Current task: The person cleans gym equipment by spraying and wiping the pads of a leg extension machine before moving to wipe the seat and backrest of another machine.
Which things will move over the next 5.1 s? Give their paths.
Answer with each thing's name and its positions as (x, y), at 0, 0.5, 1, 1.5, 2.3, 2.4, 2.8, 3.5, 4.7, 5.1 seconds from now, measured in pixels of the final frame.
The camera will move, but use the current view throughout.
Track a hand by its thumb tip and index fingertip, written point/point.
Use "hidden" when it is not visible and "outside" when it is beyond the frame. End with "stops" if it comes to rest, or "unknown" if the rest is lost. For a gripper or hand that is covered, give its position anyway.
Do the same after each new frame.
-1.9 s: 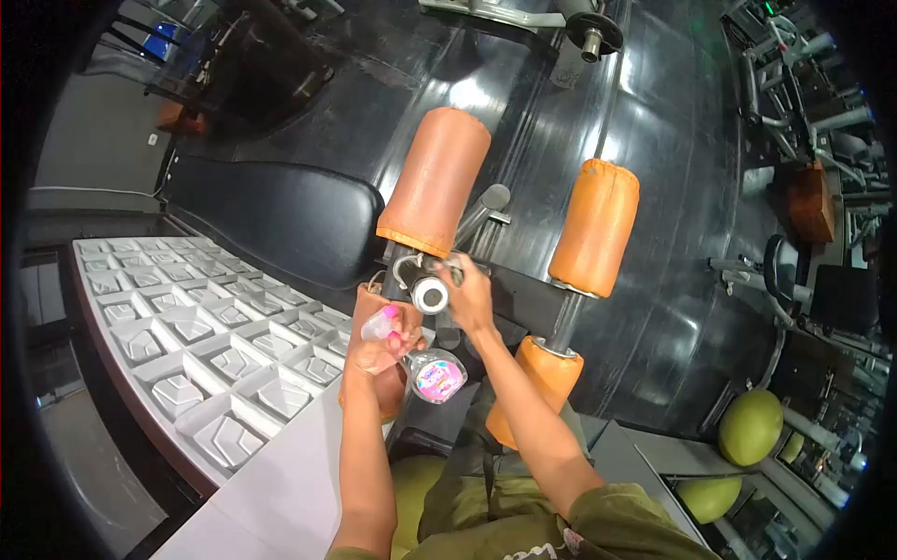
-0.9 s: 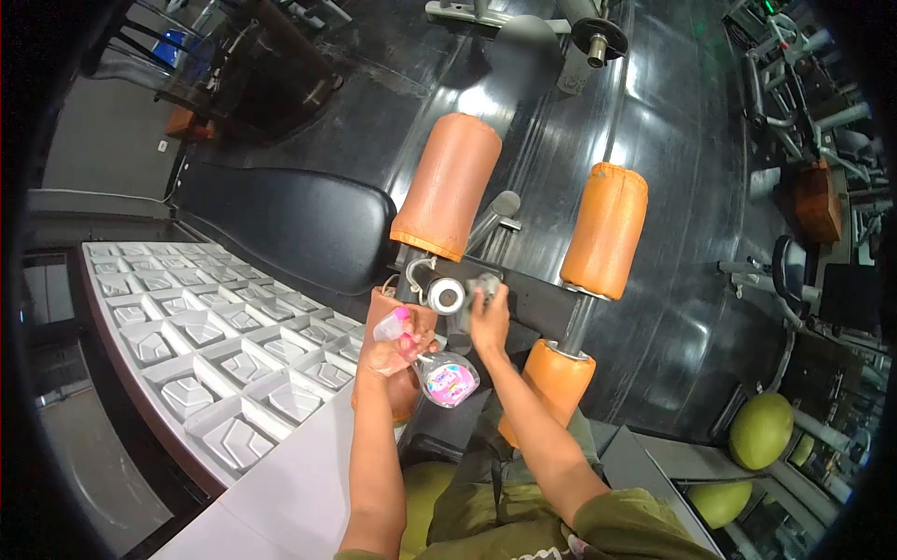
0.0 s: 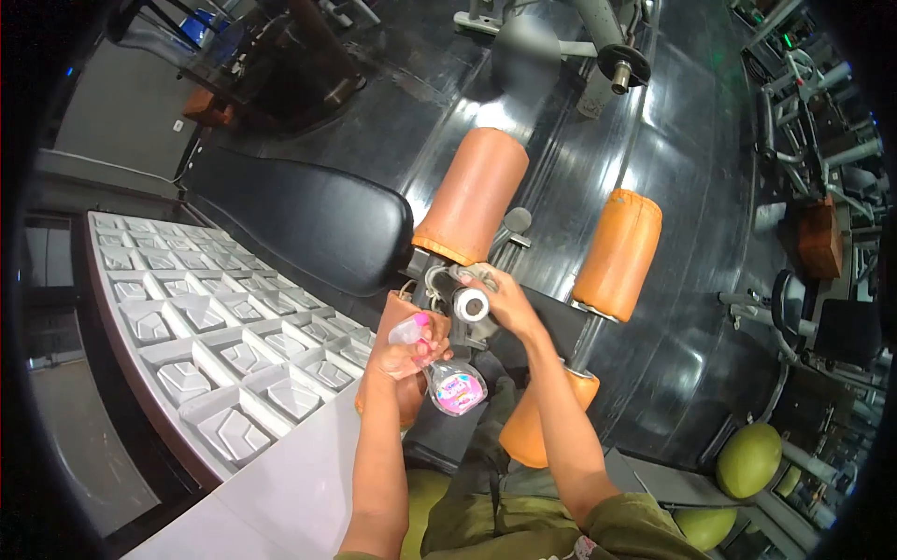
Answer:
clear spray bottle with pink nozzle and label: (446, 375) (438, 376) (426, 377) (426, 377) (433, 377) stops
grey-beige cleaning cloth: (476, 281) (435, 260) (423, 271) (420, 293) (476, 290) (483, 313) (479, 283) (466, 285) (469, 330) (465, 329)
right hand: (465, 278)/(461, 275) (436, 268)/(433, 246) (422, 284)/(424, 265) (428, 310)/(429, 296) (461, 299)/(476, 275) (472, 326)/(488, 302) (486, 270)/(481, 257) (466, 290)/(475, 267) (485, 329)/(476, 319) (480, 327)/(468, 313)

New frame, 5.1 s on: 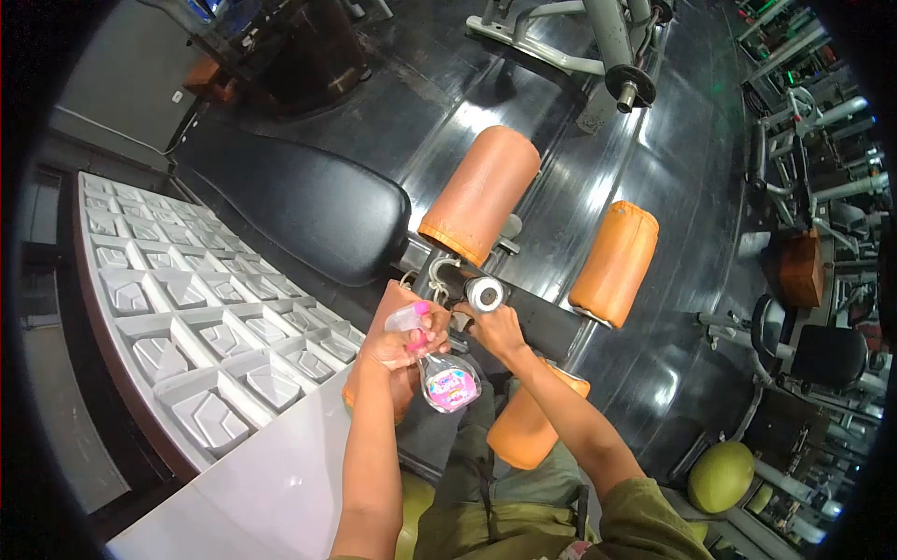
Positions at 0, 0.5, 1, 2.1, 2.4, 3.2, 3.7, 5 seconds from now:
clear spray bottle with pink nozzle and label: (439, 371) (445, 375) (510, 418) (791, 427) (814, 384) (816, 345) (799, 340) (783, 328)
grey-beige cleaning cloth: (461, 325) (498, 329) (618, 397) (786, 430) (799, 408) (810, 353) (793, 352) (793, 316)
left hand: (415, 338)/(423, 325) (422, 339)/(429, 326) (546, 372)/(542, 363) (803, 417)/(797, 419) (822, 378)/(816, 380) (821, 333)/(817, 338) (803, 323)/(800, 328) (785, 303)/(779, 309)
right hand: (476, 324)/(465, 309) (497, 326)/(502, 310) (659, 372)/(632, 357) (794, 427)/(792, 418) (803, 408)/(802, 404) (815, 350)/(810, 347) (796, 348)/(793, 346) (793, 315)/(794, 312)

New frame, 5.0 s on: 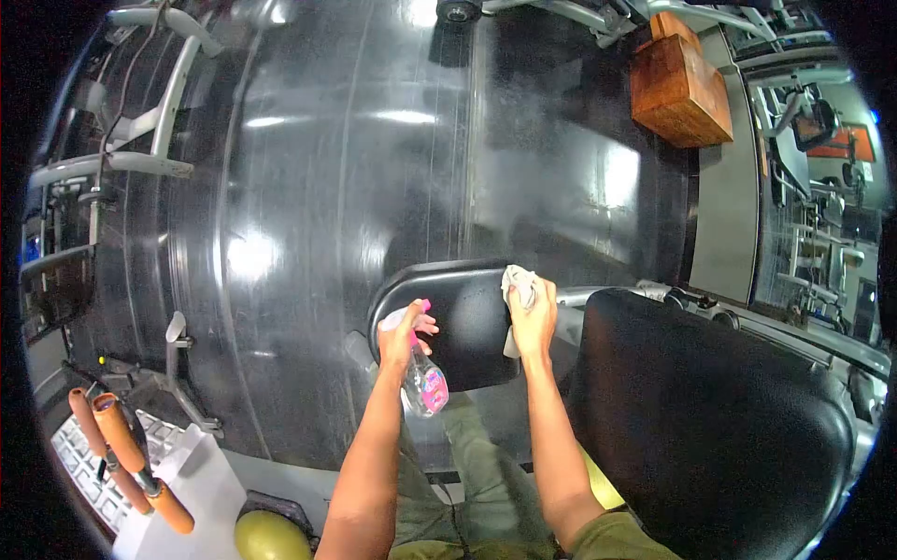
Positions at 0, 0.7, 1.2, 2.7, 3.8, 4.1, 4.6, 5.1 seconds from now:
clear spray bottle with pink nozzle and label: (422, 374) (422, 372) (421, 373) (419, 380) (402, 387) stops
grey-beige cleaning cloth: (517, 290) (467, 254) (466, 252) (452, 303) (426, 284) (401, 264) (406, 254) (406, 258)
left hand: (418, 299)/(428, 308) (418, 300)/(428, 306) (417, 299)/(427, 306) (413, 307)/(425, 312) (389, 316)/(402, 321) stops
right hand: (513, 291)/(527, 275) (459, 259)/(471, 245) (458, 259)/(470, 247) (450, 314)/(456, 294) (425, 293)/(421, 274) (393, 276)/(400, 263) (394, 266)/(408, 250) (403, 272)/(410, 249)

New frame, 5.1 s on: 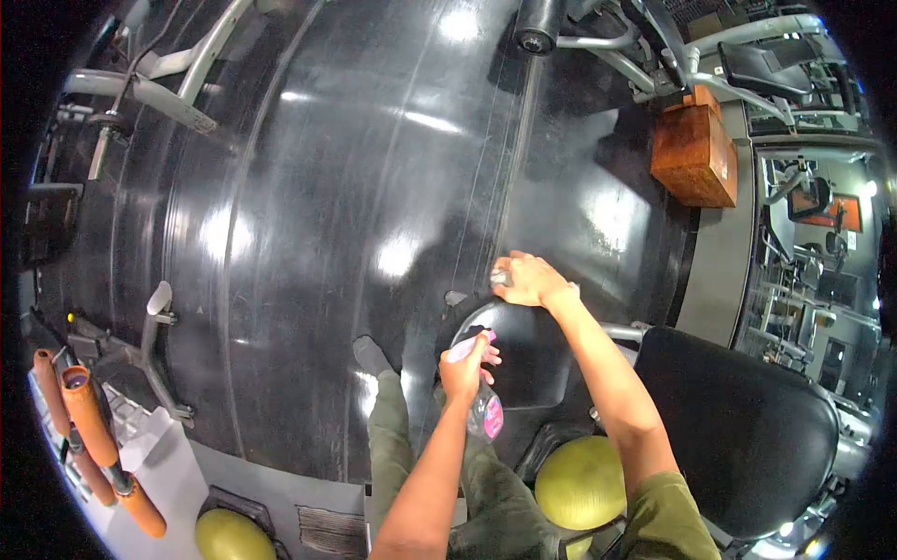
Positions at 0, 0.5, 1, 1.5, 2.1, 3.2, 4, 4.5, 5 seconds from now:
clear spray bottle with pink nozzle and label: (484, 400) (484, 401) (485, 403) (488, 403) (466, 422) (430, 432) (425, 427) (433, 426) (482, 439)
grey-beige cleaning cloth: (500, 277) (490, 279) (490, 282) (534, 312) (524, 324) (421, 346) (456, 369) (486, 377) (521, 378)
left hand: (485, 332)/(491, 338) (487, 333)/(493, 338) (487, 334)/(491, 340) (490, 335)/(493, 341) (476, 366)/(480, 370) (466, 405)/(447, 407) (463, 404)/(444, 405) (466, 403)/(447, 403) (504, 395)/(503, 390)
right hand: (498, 291)/(502, 269) (491, 291)/(479, 281) (488, 293)/(484, 284) (531, 329)/(526, 310) (521, 335)/(517, 318) (430, 359)/(418, 342) (458, 379)/(438, 369) (485, 384)/(469, 374) (512, 383)/(505, 376)

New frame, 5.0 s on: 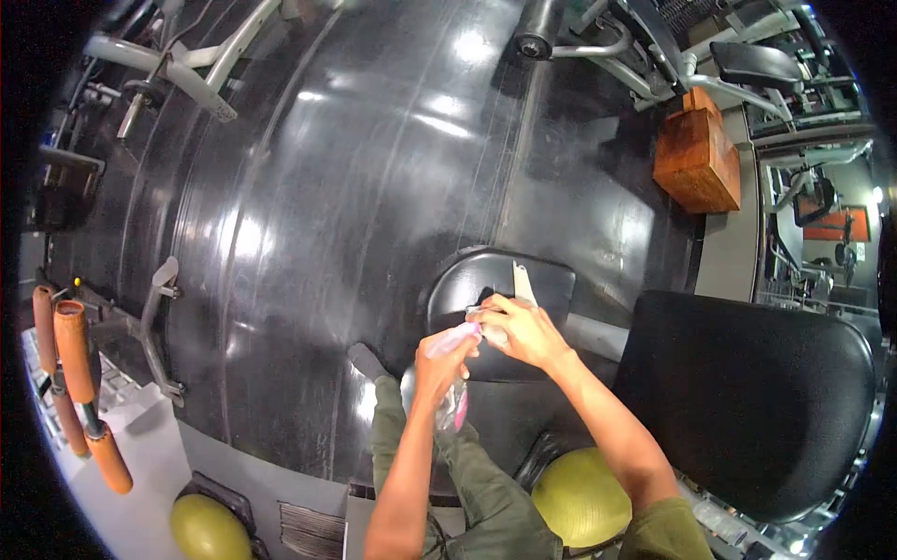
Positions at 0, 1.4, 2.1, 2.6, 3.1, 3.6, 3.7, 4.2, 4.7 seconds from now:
clear spray bottle with pink nozzle and label: (451, 391) (486, 378) (486, 379) (489, 378) (489, 378) (489, 380) stops
grey-beige cleaning cloth: (496, 323) (545, 326) (568, 326) (578, 334) (571, 350) (570, 361) (567, 370) (565, 373) (544, 370)
left hand: (476, 339)/(477, 338) (498, 307)/(498, 320) (498, 308)/(497, 323) (500, 306)/(497, 329) (499, 307)/(494, 330) (500, 306)/(495, 323) (500, 307)/(497, 327) (505, 308)/(499, 319) (504, 314)/(501, 326)
right hand: (487, 329)/(478, 319) (542, 337)/(546, 315) (564, 328)/(571, 311) (574, 328)/(584, 315) (576, 335)/(577, 333) (571, 350)/(574, 348) (569, 357)/(572, 354) (560, 371)/(572, 361) (542, 375)/(548, 360)

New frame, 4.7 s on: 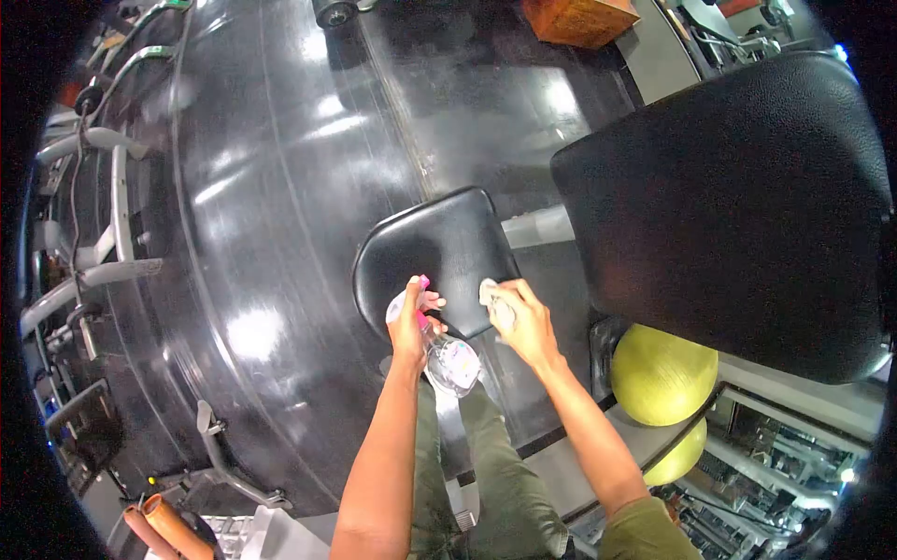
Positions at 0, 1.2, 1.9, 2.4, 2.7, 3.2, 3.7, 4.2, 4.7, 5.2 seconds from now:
clear spray bottle with pink nozzle and label: (446, 353) (388, 398) (382, 401) (385, 383) (372, 408) (352, 421) (342, 433) (336, 439) (334, 441) (341, 436)
grey-beige cleaning cloth: (496, 302) (458, 287) (426, 315) (428, 295) (415, 343) (388, 329) (355, 334) (336, 331) (391, 321) (401, 334)
left hand: (416, 278)/(430, 286) (393, 361)/(394, 367) (392, 383)/(394, 386) (394, 365)/(390, 374) (382, 387)/(385, 399) (361, 402)/(363, 413) (348, 420)/(352, 425) (343, 428)/(346, 434) (340, 429)/(343, 435) (350, 426)/(351, 431)
right hand: (498, 308)/(493, 291) (460, 290)/(447, 280) (428, 314)/(416, 305) (425, 300)/(416, 283) (421, 348)/(402, 341) (394, 331)/(373, 326) (355, 332)/(338, 326) (338, 327)/(335, 321) (365, 352)/(359, 345) (398, 375)/(387, 369)

